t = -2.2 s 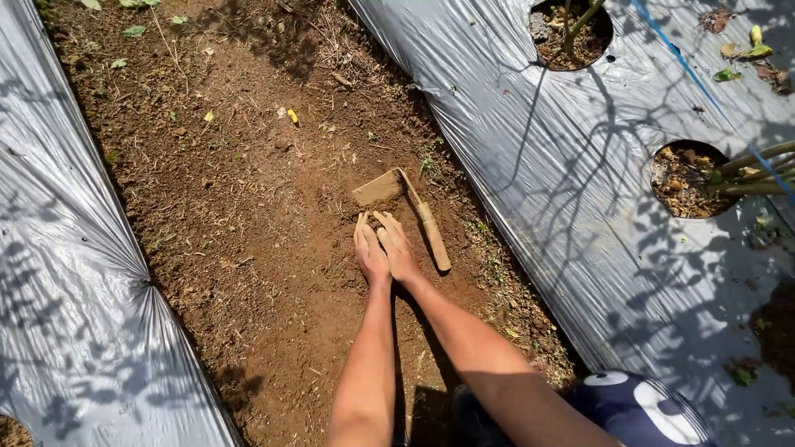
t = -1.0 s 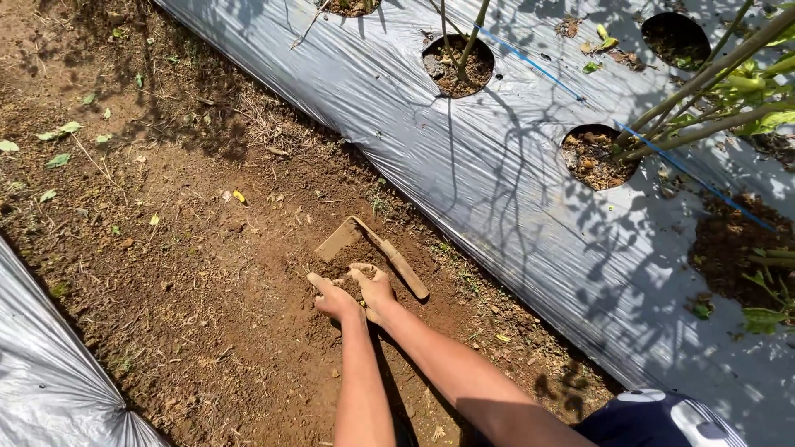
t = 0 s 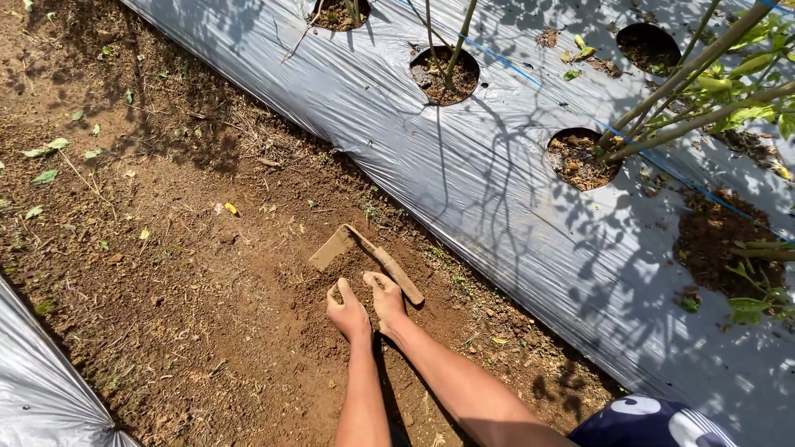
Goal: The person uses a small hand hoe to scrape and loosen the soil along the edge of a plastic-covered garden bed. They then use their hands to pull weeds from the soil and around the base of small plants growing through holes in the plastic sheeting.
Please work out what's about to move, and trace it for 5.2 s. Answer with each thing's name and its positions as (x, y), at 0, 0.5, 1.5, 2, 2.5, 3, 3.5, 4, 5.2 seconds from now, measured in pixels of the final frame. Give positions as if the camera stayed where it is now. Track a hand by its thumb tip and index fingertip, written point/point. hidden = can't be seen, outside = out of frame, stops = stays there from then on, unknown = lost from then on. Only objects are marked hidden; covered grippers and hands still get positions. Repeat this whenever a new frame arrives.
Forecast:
handful of loose brown soil: (356, 294) (348, 287) (379, 266) (530, 187) (579, 159) (593, 160) (578, 152) (601, 161) (604, 156)
left hand: (342, 279)/(345, 285) (344, 294)/(332, 281) (373, 242)/(370, 242) (536, 154)/(530, 161) (584, 106)/(579, 99) (594, 125)/(602, 95) (552, 160)/(571, 130) (596, 160)/(581, 130) (590, 158)/(584, 134)
right hand: (366, 276)/(363, 273) (352, 291)/(353, 268) (378, 274)/(385, 242) (494, 192)/(530, 164) (604, 178)/(613, 178) (625, 165)/(621, 170) (575, 190)/(576, 162) (607, 170)/(634, 165) (604, 176)/(620, 160)

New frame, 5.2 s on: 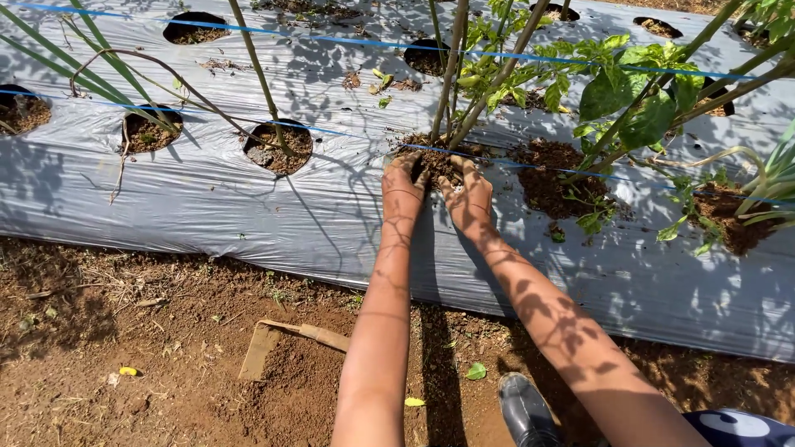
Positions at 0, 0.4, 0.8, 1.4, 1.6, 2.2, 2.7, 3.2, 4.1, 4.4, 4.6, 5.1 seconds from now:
small hand hoe with wooden handle: (288, 333) (288, 333) (288, 333) (288, 333) (288, 333) (288, 333) (288, 333) (288, 333) (288, 333) (277, 337) (243, 325) (118, 310)
handful of loose brown soil: (435, 164) (416, 166) (411, 164) (404, 161) (407, 160) (413, 157) (415, 158) (420, 164) (431, 168) stops
left hand: (426, 170)/(412, 153) (404, 178)/(399, 161) (407, 196)/(402, 161) (405, 172)/(400, 166) (400, 191)/(392, 159) (392, 178)/(386, 169) (388, 164)/(387, 163) (403, 184)/(392, 160) (252, 275)/(243, 262) (228, 429)/(201, 420) outside outside
right hand: (443, 181)/(448, 162) (429, 172)/(434, 169) (410, 178)/(412, 157) (413, 168)/(402, 142) (412, 170)/(410, 156) (405, 177)/(403, 164) (409, 173)/(408, 157) (405, 195)/(411, 167) (332, 360)/(331, 344) (292, 370)/(299, 360) (260, 353)/(242, 325) (113, 329)/(116, 318)

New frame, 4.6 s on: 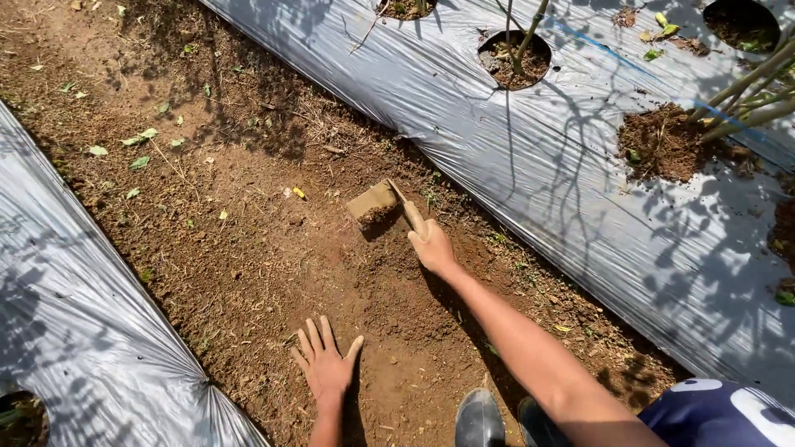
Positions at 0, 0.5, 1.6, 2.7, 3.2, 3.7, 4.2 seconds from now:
small hand hoe with wooden handle: (397, 202) (306, 137) (301, 110) (334, 162) (310, 114) (334, 156) (357, 174)
left hand: (361, 335)/(317, 314) (337, 328)/(302, 308) (233, 240)/(207, 218) (241, 252)/(221, 238) (244, 251)/(222, 236) (347, 230)/(314, 195) (357, 220)/(312, 194)
right hand: (411, 229)/(408, 199) (323, 150)/(325, 144) (313, 141)/(321, 156) (334, 196)/(339, 200) (327, 136)/(324, 121) (346, 190)/(355, 178) (359, 215)/(370, 204)

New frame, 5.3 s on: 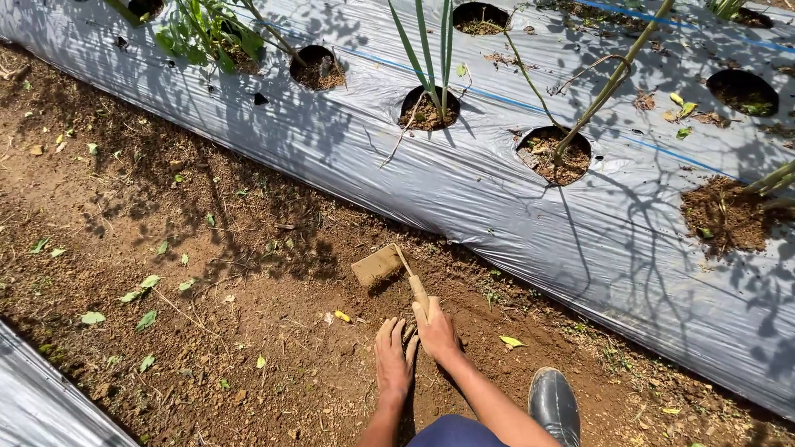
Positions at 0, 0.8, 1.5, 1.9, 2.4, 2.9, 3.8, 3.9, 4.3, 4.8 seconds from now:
small hand hoe with wooden handle: (401, 267) (400, 246) (369, 248) (400, 294) (311, 244) (375, 299) (382, 292) (387, 300) (295, 238) (398, 302)
left hand: (413, 340)/(399, 319) (415, 329)/(372, 305) (409, 330)/(364, 311) (412, 332)/(362, 311) (386, 361)/(339, 339) (377, 360)/(329, 340) (379, 361)/(334, 339) (380, 361)/(334, 339) (380, 366)/(328, 344) (381, 363)/(324, 343)
right hand: (418, 306)/(422, 311) (422, 289)/(426, 289) (390, 285)/(395, 284) (418, 334)/(421, 310) (330, 274)/(331, 260) (397, 333)/(404, 322) (410, 336)/(416, 326) (409, 343)/(419, 339) (321, 271)/(324, 270) (428, 352)/(433, 352)

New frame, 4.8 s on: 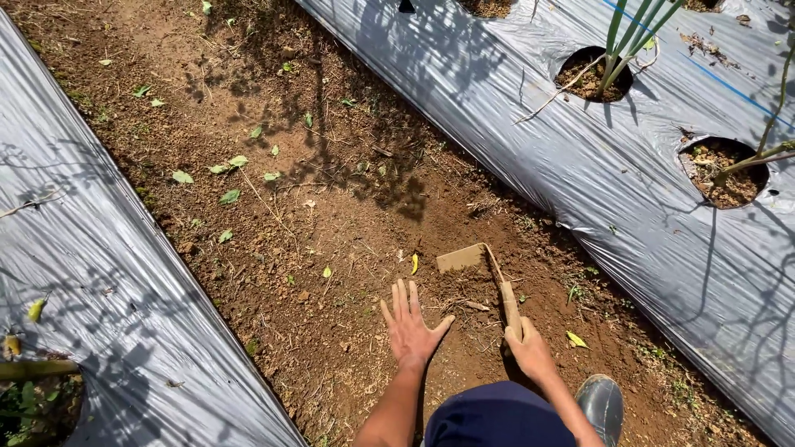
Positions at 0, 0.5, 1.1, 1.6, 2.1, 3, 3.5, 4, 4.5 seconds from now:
small hand hoe with wooden handle: (487, 264) (427, 198) (467, 205) (512, 277) (516, 226) (538, 293) (496, 243) (464, 229) (468, 218)
left hand: (455, 316)/(410, 279) (455, 316)/(404, 283) (456, 317)/(412, 284) (457, 320)/(416, 283) (473, 326)/(436, 281) (424, 275)/(404, 255) (472, 316)/(435, 279) (484, 326)/(448, 282) (495, 288)/(478, 265)
right hand: (505, 323)/(506, 324) (430, 240)/(437, 215) (486, 252)/(496, 261) (514, 323)/(512, 330) (517, 273)/(516, 278) (518, 343)/(540, 315) (498, 281)/(503, 262) (479, 269)/(477, 270) (504, 294)/(507, 274)

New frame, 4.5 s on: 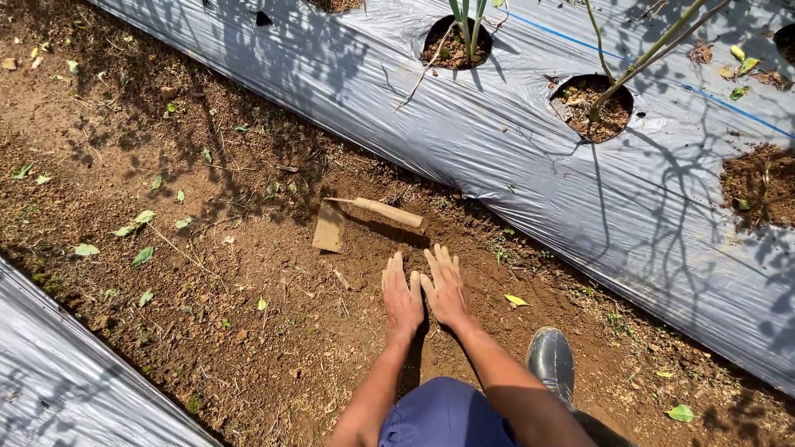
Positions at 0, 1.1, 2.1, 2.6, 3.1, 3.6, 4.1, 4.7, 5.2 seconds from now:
small hand hoe with wooden handle: (354, 210) (354, 210) (354, 210) (354, 210) (358, 223) (391, 244) (337, 273) (361, 222) (422, 242)
left hand: (415, 272)/(399, 254) (402, 255)/(385, 232) (398, 256)/(390, 243) (397, 281)/(377, 267) (384, 322)/(383, 302) (402, 389)/(362, 361) (390, 374)/(377, 348) (426, 383)/(409, 352) (413, 307)/(367, 278)
right hand: (423, 275)/(426, 255) (423, 261)/(425, 250) (415, 325)/(413, 309) (406, 243)/(406, 212) (374, 246)/(386, 237) (420, 276)/(426, 281) (378, 286)/(384, 283) (384, 253)/(385, 241) (442, 289)/(449, 290)

